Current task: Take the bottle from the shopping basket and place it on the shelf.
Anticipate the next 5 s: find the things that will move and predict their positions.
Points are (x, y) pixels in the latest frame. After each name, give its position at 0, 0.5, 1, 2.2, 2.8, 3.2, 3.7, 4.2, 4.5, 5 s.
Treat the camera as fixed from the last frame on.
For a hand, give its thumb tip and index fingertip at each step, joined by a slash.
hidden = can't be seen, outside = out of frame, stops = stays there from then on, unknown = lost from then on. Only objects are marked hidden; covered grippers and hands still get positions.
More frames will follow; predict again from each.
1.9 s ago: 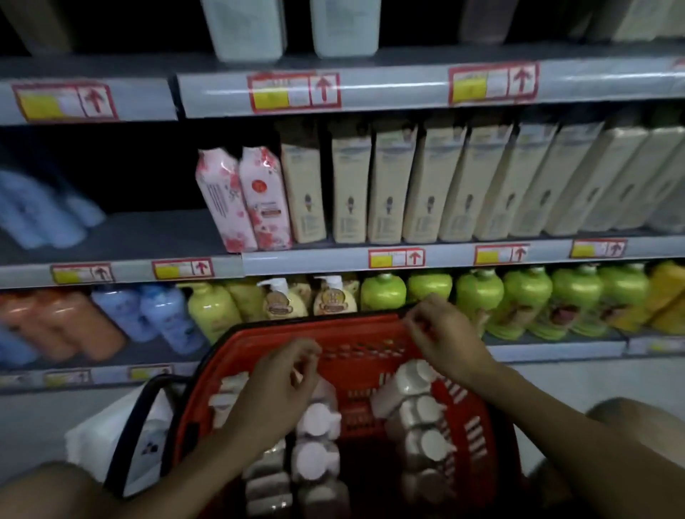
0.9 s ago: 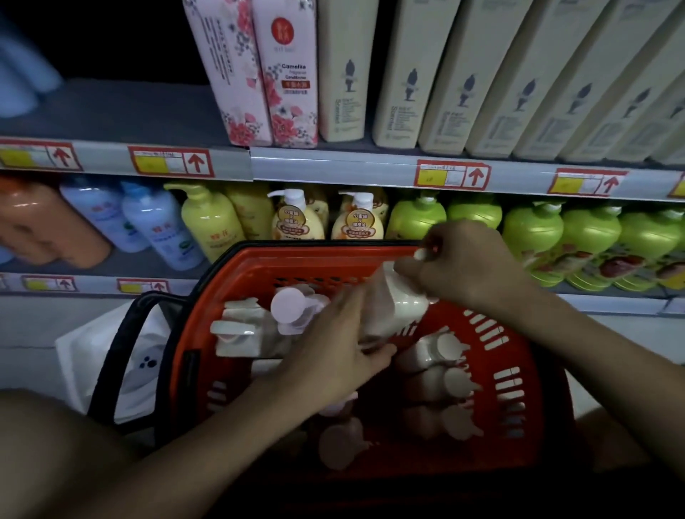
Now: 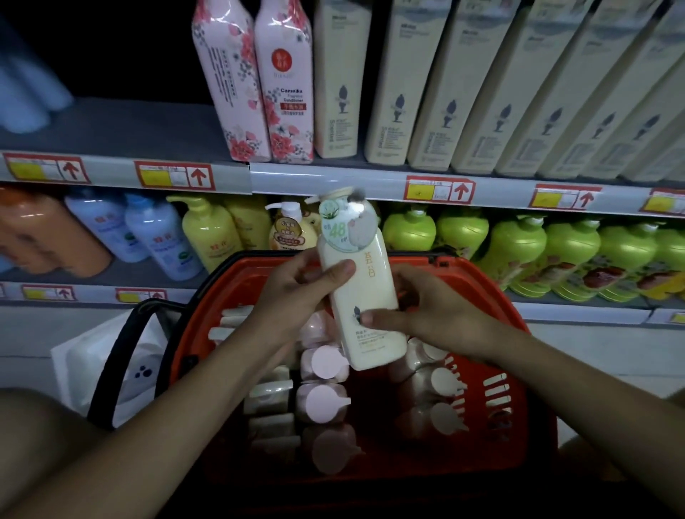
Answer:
cream pump bottle: (361, 287) (307, 172) hidden outside outside stops
cream pump bottle: (417, 357) (417, 357) (417, 357) (417, 357) (417, 357) (417, 357) (406, 354) (388, 341) (390, 315) (304, 211)
left hand: (355, 271)/(346, 255) (279, 216)/(270, 155) unknown
right hand: (363, 320)/(367, 283) (300, 248)/(332, 190) unknown

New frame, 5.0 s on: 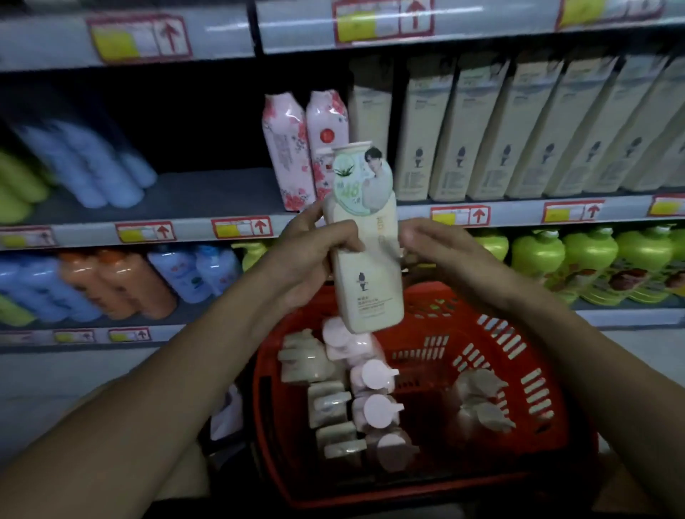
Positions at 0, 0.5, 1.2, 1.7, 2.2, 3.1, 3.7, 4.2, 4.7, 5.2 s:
cream pump bottle: (364, 246) (268, 154) outside outside outside hidden hidden hidden hidden hidden
cream pump bottle: (476, 387) (476, 387) (476, 387) (476, 387) (476, 387) (476, 387) (446, 369) (404, 307) (374, 300) (338, 280)
left hand: (357, 251)/(363, 215) (282, 206)/(270, 145) outside outside outside (387, 353)/(395, 333) (389, 374)/(398, 356) (421, 360)/(399, 291) (376, 301)/(375, 277) (340, 294)/(336, 253)
right hand: (394, 235)/(383, 237) (300, 233)/(306, 190) outside outside outside (463, 327)/(468, 315) (445, 366)/(462, 366) (407, 277)/(414, 284) (382, 262)/(377, 275) (351, 304)/(348, 283)

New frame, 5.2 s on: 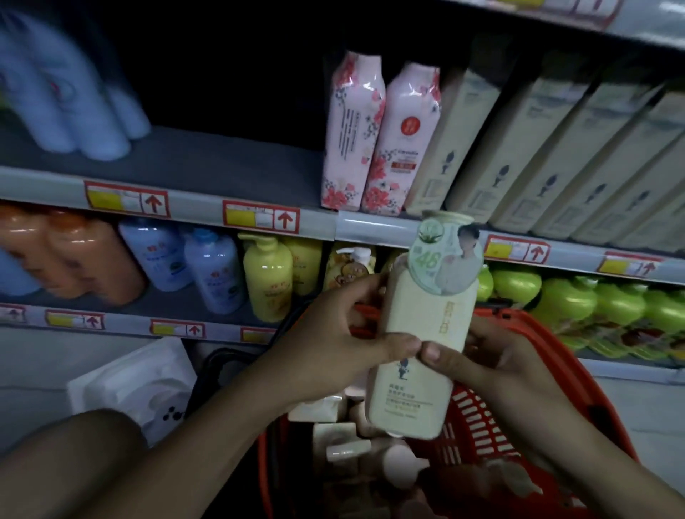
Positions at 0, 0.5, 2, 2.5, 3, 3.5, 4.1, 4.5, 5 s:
cream pump bottle: (425, 326) hidden outside outside stops
cream pump bottle: (492, 482) (492, 482) (492, 482) (492, 482) (492, 482) (478, 467) (494, 405) (461, 392) (421, 339)
left hand: (416, 341)/(408, 281) outside outside outside (459, 335)/(456, 306) (443, 441)/(456, 420) (482, 443)/(471, 359) (475, 430)/(452, 339) (420, 316)/(411, 275)

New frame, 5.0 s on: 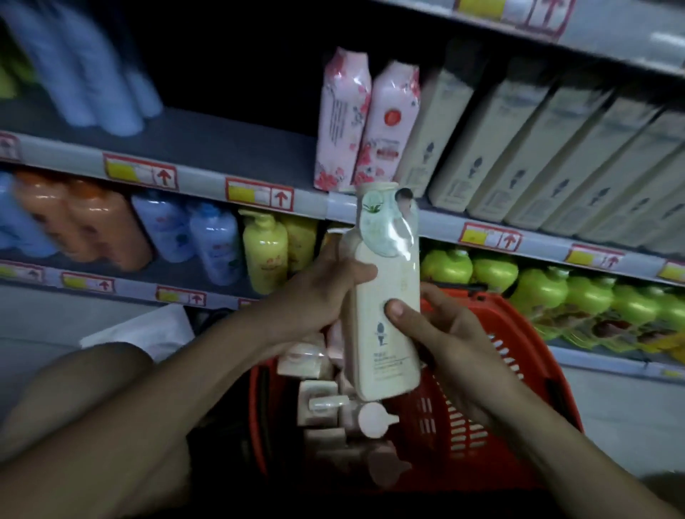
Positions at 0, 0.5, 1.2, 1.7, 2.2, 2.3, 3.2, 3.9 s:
cream pump bottle: (382, 294) (162, 3) outside outside outside stops
pink pump bottle: (349, 336) (349, 336) (349, 336) (349, 336) (349, 336) (349, 336) (358, 334) (431, 292)
left hand: (381, 274)/(381, 246) (189, 108)/(192, 12) outside outside outside (302, 197)/(308, 171) (354, 341)/(374, 294) (462, 371)/(406, 293)
right hand: (392, 312)/(386, 290) (197, 110)/(258, 61) outside outside outside (380, 188)/(376, 178) (357, 349)/(358, 311) (425, 285)/(466, 271)

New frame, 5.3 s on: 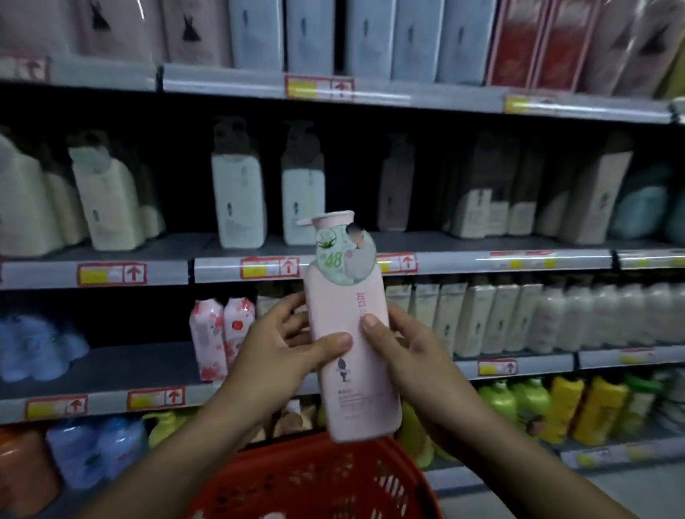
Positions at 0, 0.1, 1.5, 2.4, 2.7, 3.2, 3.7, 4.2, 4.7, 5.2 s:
pink pump bottle: (351, 332) (370, 333) (411, 191) (400, 192) stops
pink pump bottle: outside outside outside outside outside outside (309, 473) (295, 460) (346, 390) (414, 199)
left hand: (349, 343)/(321, 289) (375, 347)/(343, 291) (403, 217)/(394, 206) (342, 330)/(334, 315) outside/(275, 503) outside/(273, 515) outside/(293, 468) (292, 484)/(281, 450) (328, 427)/(318, 382) (400, 233)/(391, 196)
right hand: (365, 321)/(356, 307) (379, 331)/(374, 307) (412, 218)/(420, 221) (341, 320)/(341, 318) outside/(305, 495) outside/(278, 515) (303, 442)/(328, 444) (301, 462)/(307, 448) (341, 421)/(342, 400) (408, 225)/(417, 200)

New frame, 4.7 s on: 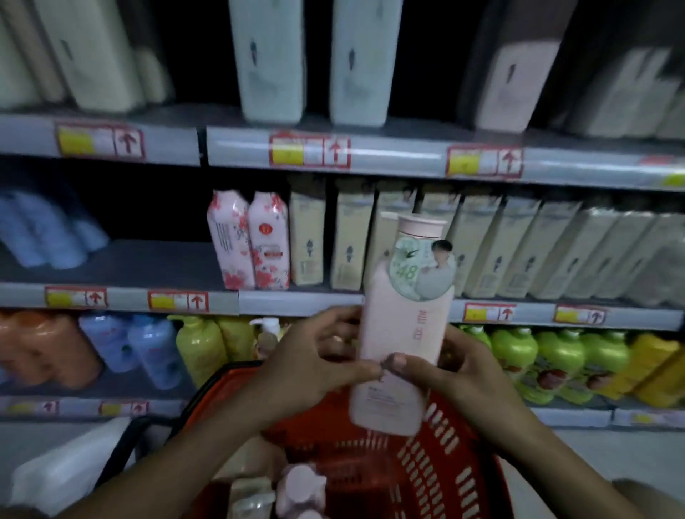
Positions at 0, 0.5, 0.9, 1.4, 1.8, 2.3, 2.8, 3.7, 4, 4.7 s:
pink pump bottle: (404, 326) (519, 97) (513, 94) (509, 107) (512, 106) (539, 94) stops
pink pump bottle: (301, 489) (301, 489) (301, 489) (301, 489) (301, 489) (301, 489) (297, 480) (324, 407) (332, 363) outside
left hand: (378, 370)/(366, 312) (537, 95)/(533, 22) (537, 75)/(520, 23) (542, 66)/(515, 36) (534, 64)/(498, 28) (294, 350)/(303, 343) (289, 446)/(301, 432) (346, 429)/(330, 392) (343, 380)/(339, 333) (478, 85)/(479, 23)
right hand: (397, 366)/(397, 339) (564, 75)/(589, 26) (550, 67)/(574, 29) (553, 72)/(563, 44) (590, 44)/(616, 31) (343, 361)/(341, 339) (312, 502)/(275, 476) (349, 353)/(362, 375) (339, 403)/(348, 357) (503, 69)/(514, 41)

